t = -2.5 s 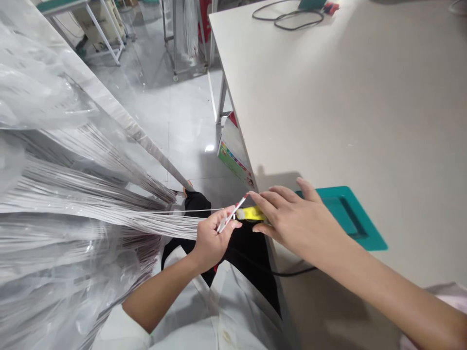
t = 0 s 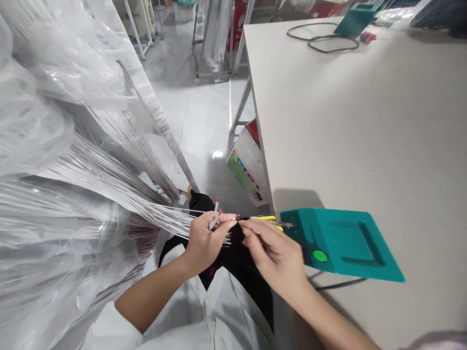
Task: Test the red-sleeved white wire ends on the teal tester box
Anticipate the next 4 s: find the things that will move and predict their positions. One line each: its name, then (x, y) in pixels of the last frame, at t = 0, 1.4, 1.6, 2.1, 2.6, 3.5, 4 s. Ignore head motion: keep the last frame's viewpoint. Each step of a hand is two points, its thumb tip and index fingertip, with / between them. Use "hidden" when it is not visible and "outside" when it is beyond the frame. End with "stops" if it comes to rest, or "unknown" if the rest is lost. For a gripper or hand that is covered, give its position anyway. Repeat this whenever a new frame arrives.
bunch of red-sleeved white wires: (215, 221) (214, 221) (216, 217) (217, 221) (221, 223) (220, 227) (226, 229)
left hand: (233, 221)/(238, 221) (241, 231)/(240, 238) (240, 223)/(239, 228) (238, 226)/(237, 230) (243, 229)/(239, 233) (238, 234)/(240, 242) (244, 233)/(244, 241)
right hand: (246, 232)/(238, 227) (249, 229)/(242, 233) (244, 220)/(238, 222) (246, 222)/(241, 228) (251, 225)/(247, 226) (251, 233)/(242, 227) (257, 230)/(250, 223)

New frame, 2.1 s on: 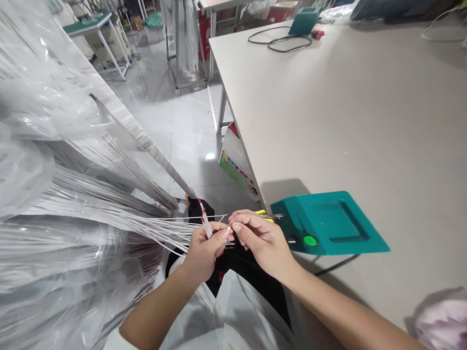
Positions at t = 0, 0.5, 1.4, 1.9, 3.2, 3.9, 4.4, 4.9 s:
bunch of red-sleeved white wires: (208, 227) (212, 229) (213, 233) (218, 234) (233, 227) (217, 226) (217, 235) (214, 232)
yellow test clips: (263, 215) (263, 215) (263, 215) hidden (257, 218) (254, 219) (259, 215) (259, 215)
left hand: (228, 229)/(230, 233) (233, 231)/(232, 236) (231, 236)/(235, 244) (236, 235)/(238, 242) (246, 227)/(243, 211) (232, 225)/(228, 208) (242, 240)/(244, 221) unknown
right hand: (234, 224)/(231, 230) (237, 226)/(235, 228) (242, 234)/(233, 229) (246, 230)/(240, 224) (269, 212)/(271, 221) (261, 228)/(254, 213) (240, 237)/(238, 240) (242, 235)/(234, 227)

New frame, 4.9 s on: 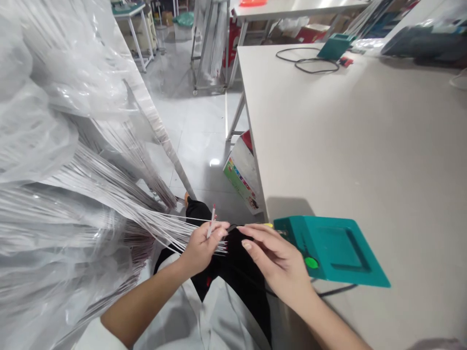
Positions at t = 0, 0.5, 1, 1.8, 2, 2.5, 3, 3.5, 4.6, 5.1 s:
right hand: (246, 242)/(239, 232) (244, 239)/(244, 253) (248, 240)/(242, 233) (241, 244)/(237, 245) (240, 239)/(236, 241) (238, 237)/(236, 245) (247, 238)/(241, 237) (246, 234)/(239, 245) (245, 240)/(238, 240) (252, 239)/(244, 232)

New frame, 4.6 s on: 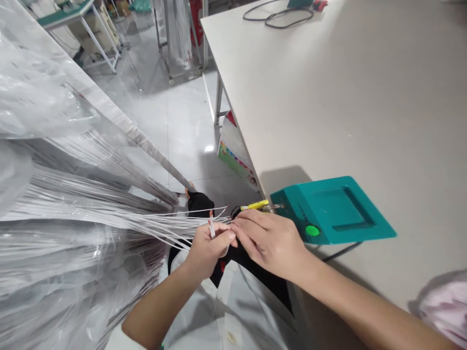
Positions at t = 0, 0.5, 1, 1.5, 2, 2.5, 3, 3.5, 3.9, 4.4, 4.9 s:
left hand: (237, 232)/(234, 244) (231, 226)/(232, 231) (232, 228)/(232, 233) (233, 233)/(235, 239) (232, 229)/(232, 236) (234, 228)/(233, 239) (232, 225)/(231, 232) (230, 232)/(234, 238) (227, 230)/(230, 236) stops
right hand: (239, 227)/(233, 229) (245, 224)/(236, 219) (245, 223)/(239, 227) (237, 218)/(241, 233) (238, 220)/(237, 232) (238, 224)/(236, 224) (246, 217)/(237, 218) (251, 225)/(229, 227) (255, 225)/(234, 218) (251, 224)/(233, 225) (247, 220)/(235, 215)

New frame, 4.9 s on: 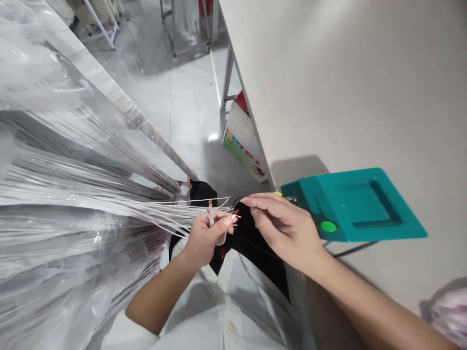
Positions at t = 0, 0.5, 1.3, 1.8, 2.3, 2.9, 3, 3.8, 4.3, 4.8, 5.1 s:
right hand: (256, 211)/(243, 206) (243, 216)/(238, 217) (243, 219)/(232, 216) (245, 214)/(238, 215) (245, 218)/(238, 223) (249, 214)/(243, 211) (242, 218)/(238, 221) (244, 220)/(240, 224) (242, 220)/(239, 216) (243, 219)/(242, 223) (247, 217)/(239, 215)

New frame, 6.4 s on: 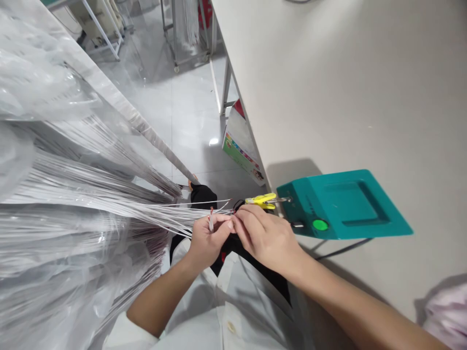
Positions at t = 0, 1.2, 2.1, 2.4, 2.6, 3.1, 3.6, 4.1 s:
bunch of red-sleeved white wires: (212, 224) (202, 225) (216, 238) (217, 224) (226, 216) (229, 211) (231, 211) (220, 213)
left hand: (233, 222)/(236, 227) (225, 224)/(226, 225) (238, 238)/(240, 246) (239, 225)/(238, 219) (245, 218)/(241, 198) (251, 211)/(245, 194) (247, 210)/(243, 195) (240, 212)/(237, 197)
right hand: (237, 219)/(234, 217) (251, 215)/(246, 213) (245, 237)/(240, 232) (274, 219)/(269, 212) (277, 209)/(268, 197) (272, 204)/(270, 203) (271, 202)/(269, 197) (264, 210)/(261, 184)

